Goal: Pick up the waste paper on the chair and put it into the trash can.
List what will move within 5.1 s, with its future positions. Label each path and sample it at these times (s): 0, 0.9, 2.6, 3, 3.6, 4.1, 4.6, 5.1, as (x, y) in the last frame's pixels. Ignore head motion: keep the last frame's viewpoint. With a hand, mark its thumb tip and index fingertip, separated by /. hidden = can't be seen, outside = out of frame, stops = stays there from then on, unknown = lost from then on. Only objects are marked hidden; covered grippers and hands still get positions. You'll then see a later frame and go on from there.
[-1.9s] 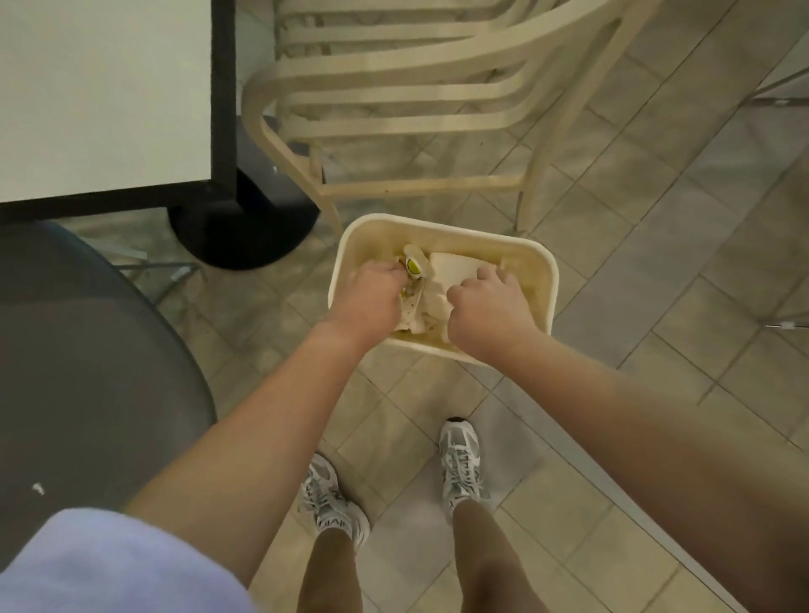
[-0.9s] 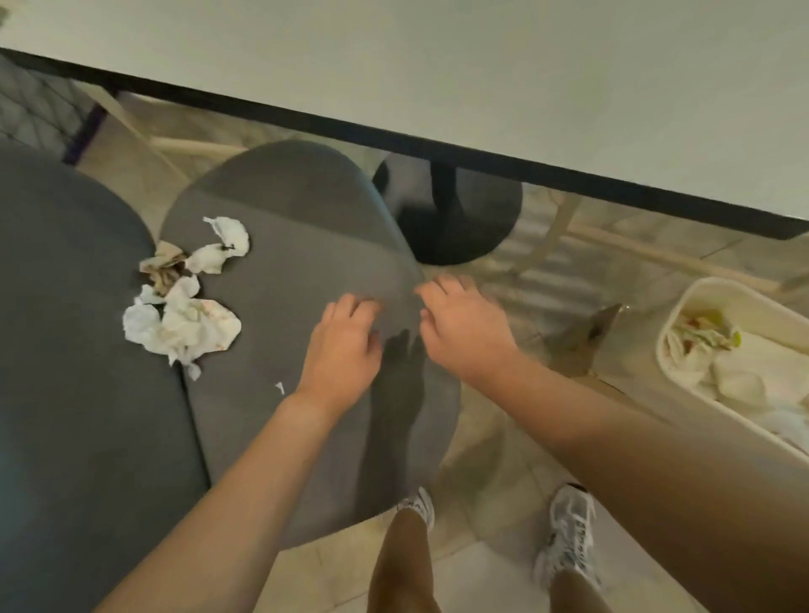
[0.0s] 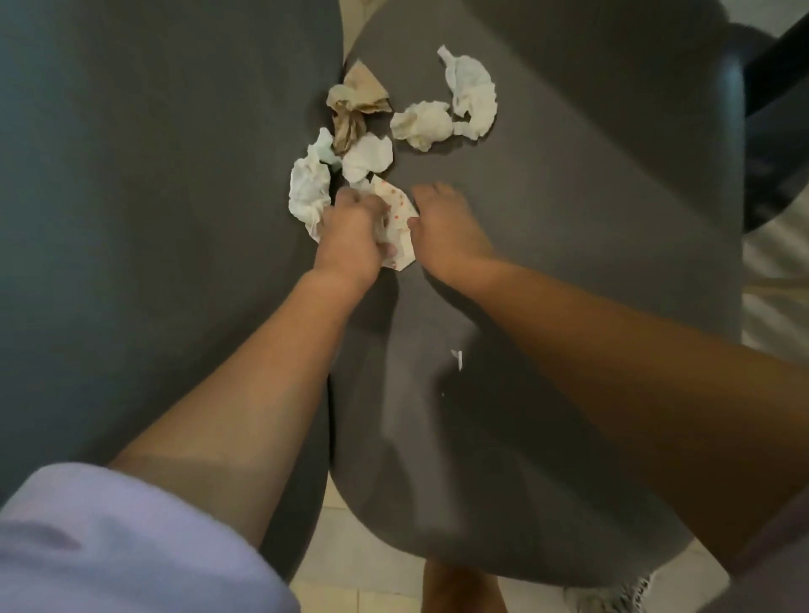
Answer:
crumpled white tissue: (367, 217) (506, 312) outside outside outside hidden hidden hidden
red-dotted paper wrapper: (397, 224) (621, 301) outside outside outside hidden hidden hidden
crumpled white tissue: (310, 187) (310, 187) (310, 187) (310, 187) (310, 187) (310, 187) (310, 187) (413, 231)
bunch of twisted white tissues: (450, 107) (450, 107) (450, 107) (450, 107) (450, 107) (450, 107) (450, 107) (440, 160)
left hand: (391, 243)/(383, 209) (524, 306)/(537, 291) outside outside outside (600, 301)/(618, 236) (383, 236)/(407, 170) (413, 241)/(423, 228)
right hand: (419, 217)/(412, 197) (647, 267)/(650, 289) outside outside outside (727, 315)/(745, 249) (455, 169)/(450, 98) (454, 175)/(436, 162)

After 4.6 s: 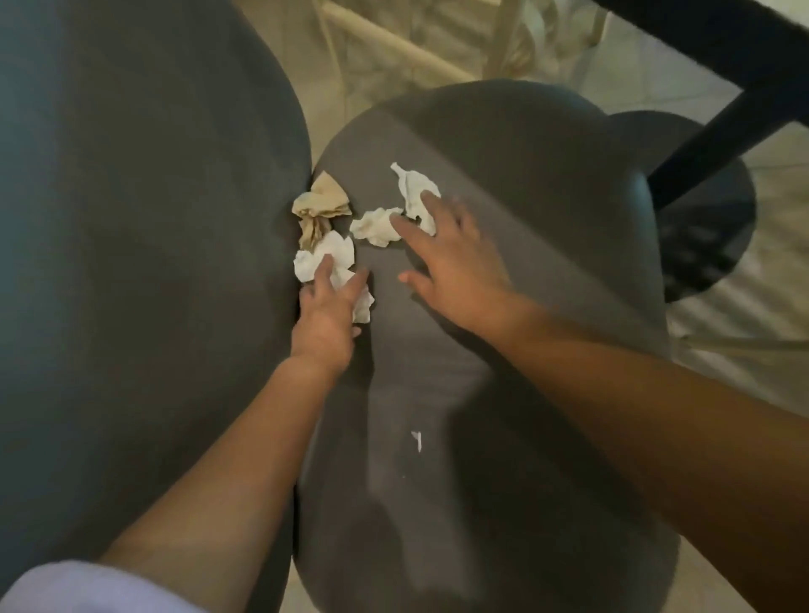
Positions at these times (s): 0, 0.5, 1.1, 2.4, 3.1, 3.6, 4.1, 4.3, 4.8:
crumpled white tissue: (355, 297) (374, 319) (513, 393) outside outside hidden hidden hidden hidden
bunch of twisted white tissues: (399, 212) (397, 255) (573, 382) outside outside stops
left hand: (347, 323)/(367, 265) (375, 325)/(385, 313) (501, 405)/(527, 401) outside outside (756, 516)/(782, 483) (379, 298)/(380, 236) (340, 274)/(352, 211) (328, 256)/(335, 244)
right hand: (404, 271)/(397, 213) (409, 269)/(394, 256) (593, 397)/(572, 375) outside outside outside (479, 353)/(479, 321) (436, 336)/(439, 312) (405, 359)/(398, 337)

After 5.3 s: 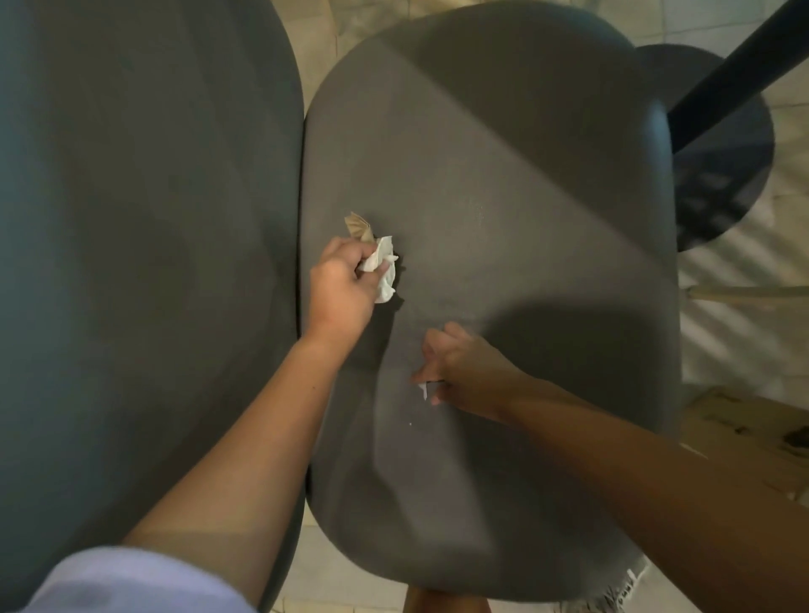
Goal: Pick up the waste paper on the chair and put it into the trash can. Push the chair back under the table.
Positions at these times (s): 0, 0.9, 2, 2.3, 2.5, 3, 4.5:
wad of brown and white paper: (374, 255) (377, 289) outside outside outside outside hidden
tiny white paper scrap: (425, 391) (409, 425) outside outside outside hidden hidden
left hand: (383, 261)/(380, 257) (387, 296)/(385, 291) outside outside outside outside unknown
right hand: (433, 403)/(425, 392) (410, 425)/(413, 425) outside outside outside outside unknown

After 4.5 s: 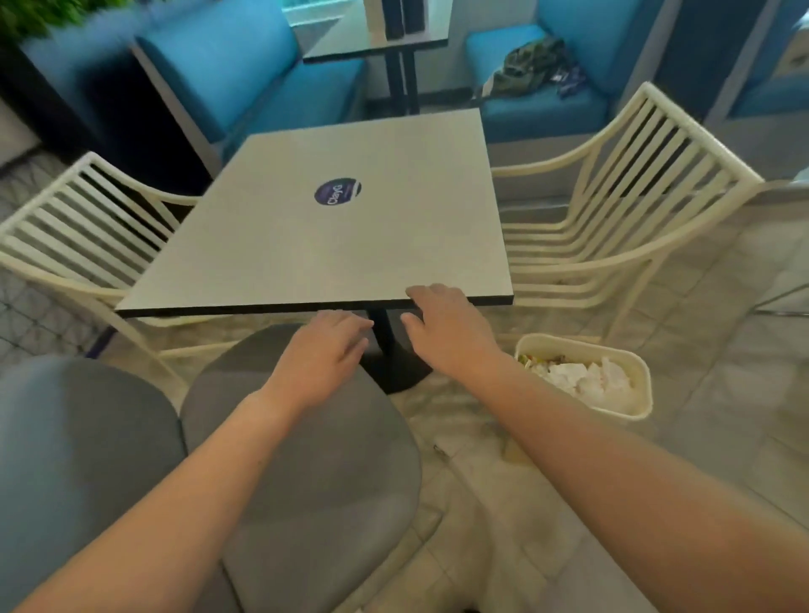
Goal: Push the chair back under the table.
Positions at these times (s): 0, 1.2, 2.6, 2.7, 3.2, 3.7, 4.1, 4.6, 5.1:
gray padded chair: (227, 480) (227, 480) outside outside outside outside outside outside outside
left hand: (364, 339)/(371, 319) outside outside outside outside outside outside outside outside
right hand: (405, 309)/(408, 288) outside outside outside outside outside outside outside outside

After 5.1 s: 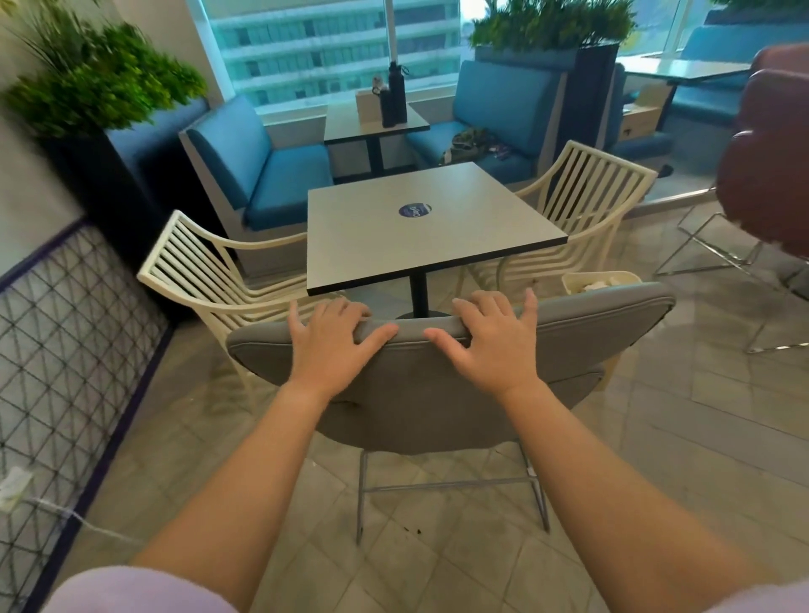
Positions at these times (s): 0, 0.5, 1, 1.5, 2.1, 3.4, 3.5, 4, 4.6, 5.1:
gray padded chair: (445, 379) (449, 373) (498, 359) (517, 362) (515, 378) (551, 366) (552, 359) (543, 321) (535, 297) (524, 299)
left hand: (392, 322)/(369, 319) (385, 337)/(342, 335) (457, 325)/(405, 328) (515, 323)/(454, 329) (524, 345)/(460, 353) (480, 301)/(472, 336) (489, 295)/(481, 329) (484, 261)/(475, 291) (482, 240)/(474, 269) (476, 230)/(463, 260)
right hand: (431, 325)/(458, 309) (424, 315)/(459, 330) (488, 298)/(519, 312) (571, 266)/(589, 294) (593, 280)/(602, 310) (621, 277)/(632, 311) (624, 268)/(632, 301) (601, 239)/(610, 269) (584, 218)/(592, 245) (569, 222)/(570, 235)

